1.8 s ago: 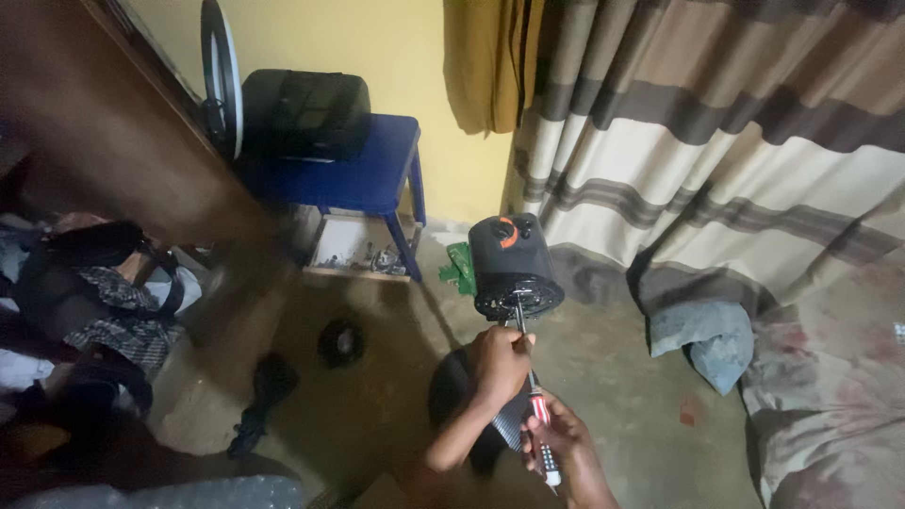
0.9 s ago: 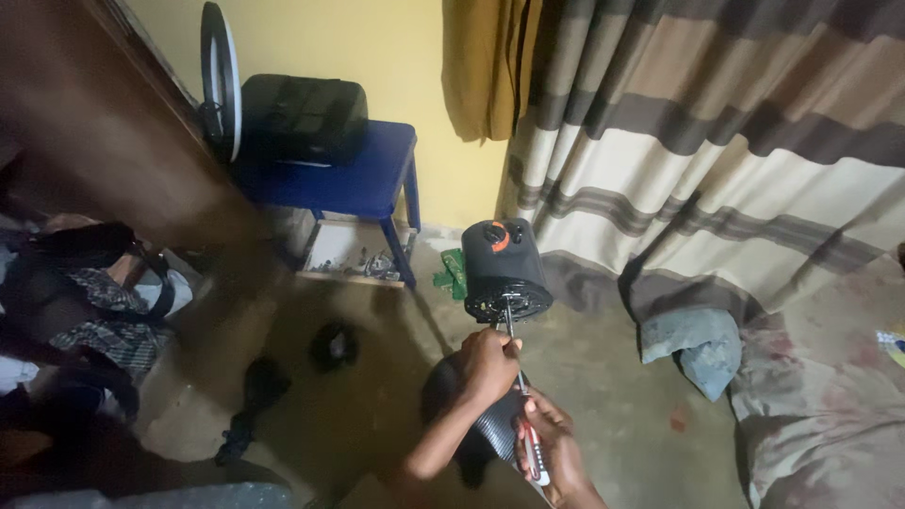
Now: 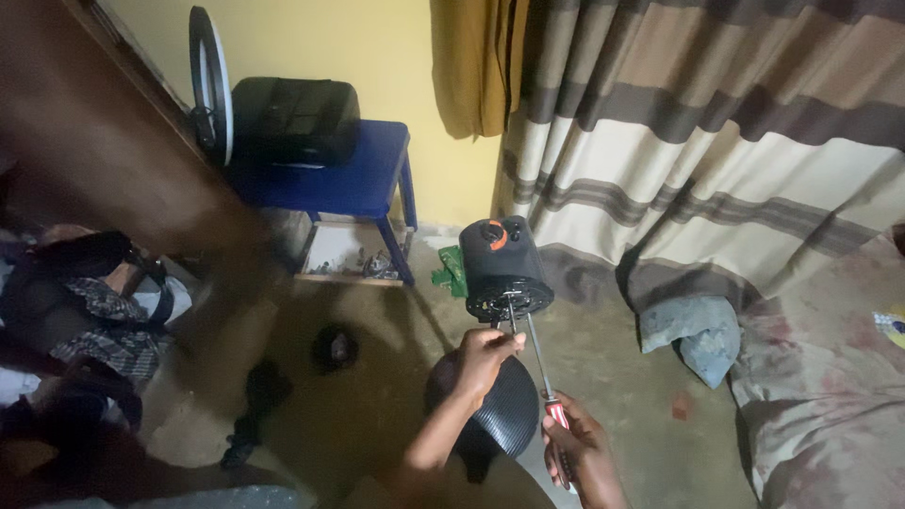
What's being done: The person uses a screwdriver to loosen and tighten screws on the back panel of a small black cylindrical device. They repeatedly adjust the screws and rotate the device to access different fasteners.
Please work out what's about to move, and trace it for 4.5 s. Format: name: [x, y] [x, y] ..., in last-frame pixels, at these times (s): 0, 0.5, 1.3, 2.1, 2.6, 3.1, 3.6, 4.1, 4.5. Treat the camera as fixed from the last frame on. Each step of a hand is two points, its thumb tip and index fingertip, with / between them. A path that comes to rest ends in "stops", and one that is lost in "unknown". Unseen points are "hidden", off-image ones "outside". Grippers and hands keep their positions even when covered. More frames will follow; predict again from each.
screwdriver with red and white handle: [552, 402] [552, 400] [492, 390] [523, 406] [582, 371] [564, 282] [564, 280] [572, 281] [574, 291]
left hand: [520, 344]/[519, 351] [452, 320]/[499, 319] [465, 336]/[531, 333] [511, 409]/[501, 421] [490, 368]/[496, 386] [460, 277]/[452, 288] [480, 272]/[475, 274] [499, 283]/[480, 268] [494, 319]/[479, 303]
right hand: [547, 423]/[544, 399] [544, 436]/[541, 399] [495, 405]/[509, 383] [527, 423]/[528, 407] [566, 383]/[565, 374] [548, 284]/[545, 287] [549, 291]/[549, 293] [555, 283]/[554, 290] [555, 293]/[553, 290]

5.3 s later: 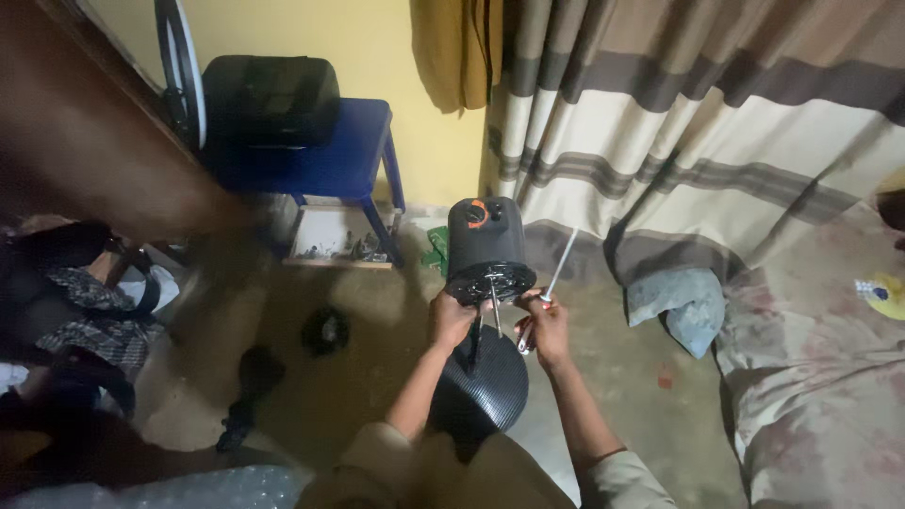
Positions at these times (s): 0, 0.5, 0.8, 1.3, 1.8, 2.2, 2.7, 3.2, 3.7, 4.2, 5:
screwdriver with red and white handle: [547, 294] [544, 304] [543, 313] [538, 335] [545, 329] [542, 306] [538, 307] [534, 306] [533, 305] [539, 310] [541, 301]
left hand: [485, 300]/[478, 278] [489, 300]/[486, 294] [488, 301]/[486, 287] [507, 334]/[503, 344] [502, 326]/[506, 321] [492, 305]/[471, 272] [489, 303]/[485, 287] [489, 299]/[481, 283] [492, 301]/[485, 290] [490, 298]/[496, 309] [490, 297]/[497, 305]
right hand: [531, 298]/[527, 296] [526, 306]/[518, 305] [523, 315]/[518, 311] [519, 337]/[515, 337] [524, 332]/[522, 328] [514, 308]/[518, 307] [510, 306]/[514, 305] [509, 304]/[513, 304] [508, 305]/[510, 303] [513, 307]/[515, 306] [513, 299]/[517, 299]

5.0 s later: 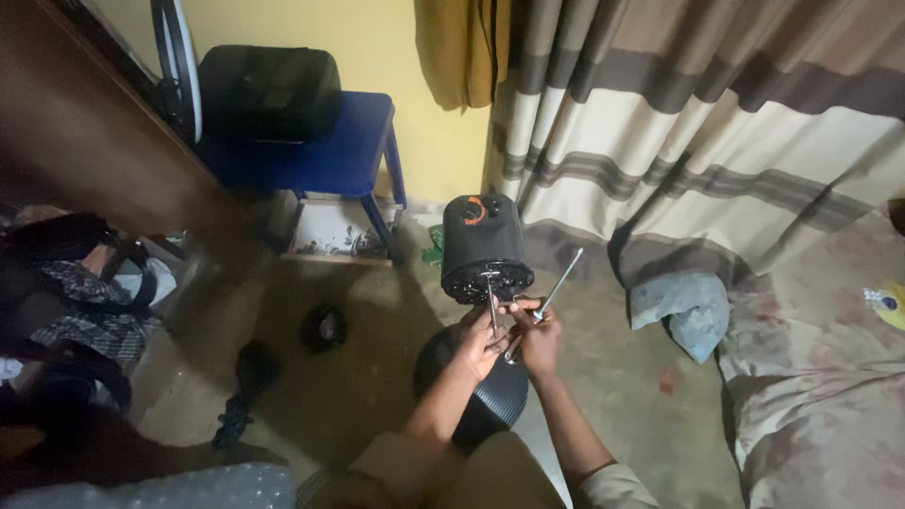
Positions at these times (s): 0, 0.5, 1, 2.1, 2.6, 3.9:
left hand: [490, 302]/[496, 310] [460, 317]/[461, 317] [458, 253]/[458, 285] [439, 277]/[448, 300] [487, 310]/[477, 280] [488, 304]/[478, 297]

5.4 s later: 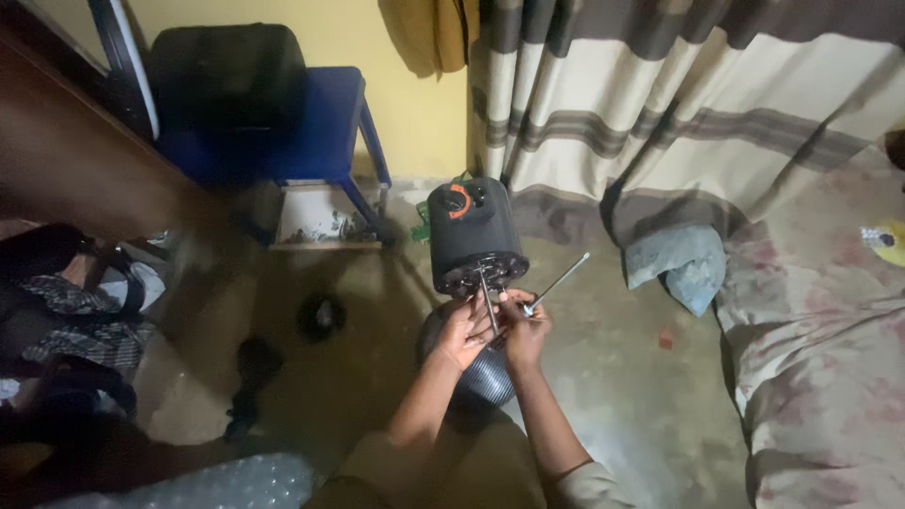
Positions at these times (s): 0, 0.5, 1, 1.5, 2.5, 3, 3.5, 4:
left hand: [476, 291]/[488, 302] [480, 293]/[482, 309] [474, 298]/[471, 308] [477, 295]/[476, 305] [422, 352]/[426, 354] [397, 322]/[413, 307] [476, 382]/[499, 363] [486, 371]/[512, 329]

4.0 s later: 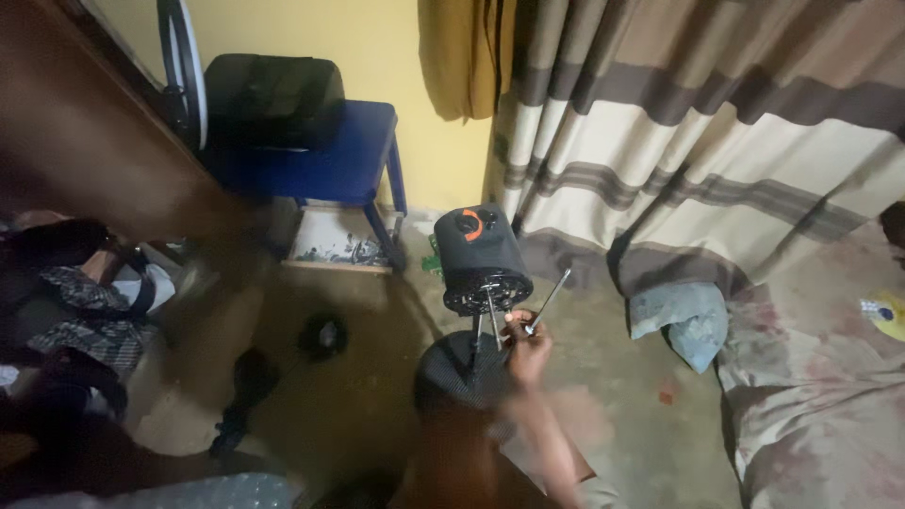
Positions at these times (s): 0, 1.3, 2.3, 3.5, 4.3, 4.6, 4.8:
screwdriver with red and white handle: [533, 324] [541, 326] [531, 338] [540, 316] [540, 315] [549, 312] [548, 312]
left hand: [507, 376]/[532, 343] [469, 262]/[465, 252] [489, 327]/[476, 303] [500, 315]/[491, 299] stops
right hand: [510, 316]/[512, 317] [512, 318]/[514, 320] [513, 329]/[518, 322] [523, 312]/[523, 312] [521, 311]/[520, 307] [531, 313]/[530, 304] [529, 311]/[527, 305]

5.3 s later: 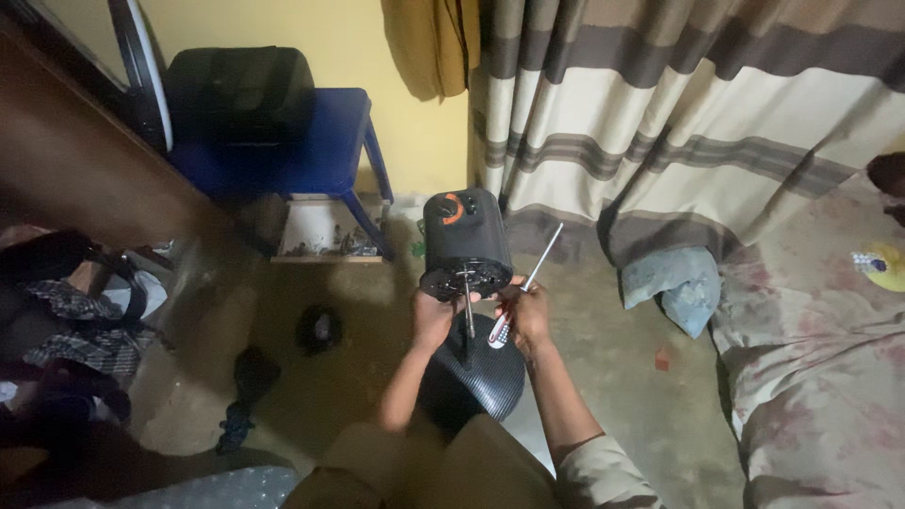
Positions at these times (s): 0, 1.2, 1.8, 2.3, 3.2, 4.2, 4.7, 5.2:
screwdriver with red and white handle: [525, 287] [521, 317] [512, 305] [511, 306] [525, 317] [516, 322] [519, 320] [528, 324]
black cylindrical fan motor on stand: [467, 245] [463, 245] [461, 242] [459, 243] [462, 233] [446, 238] [450, 234] [452, 234]
left hand: [477, 296]/[468, 277] [476, 294]/[467, 277] [475, 292]/[466, 276] [456, 306]/[450, 276] [515, 276]/[521, 275] [515, 280]/[518, 277] [523, 280]/[524, 276] [517, 272]/[517, 268]
right hand: [506, 289]/[501, 284] [492, 314]/[493, 313] [488, 298]/[490, 295] [488, 300]/[490, 299] [497, 303]/[497, 304] [490, 309]/[495, 310] [492, 308]/[492, 309] [500, 310]/[500, 311]

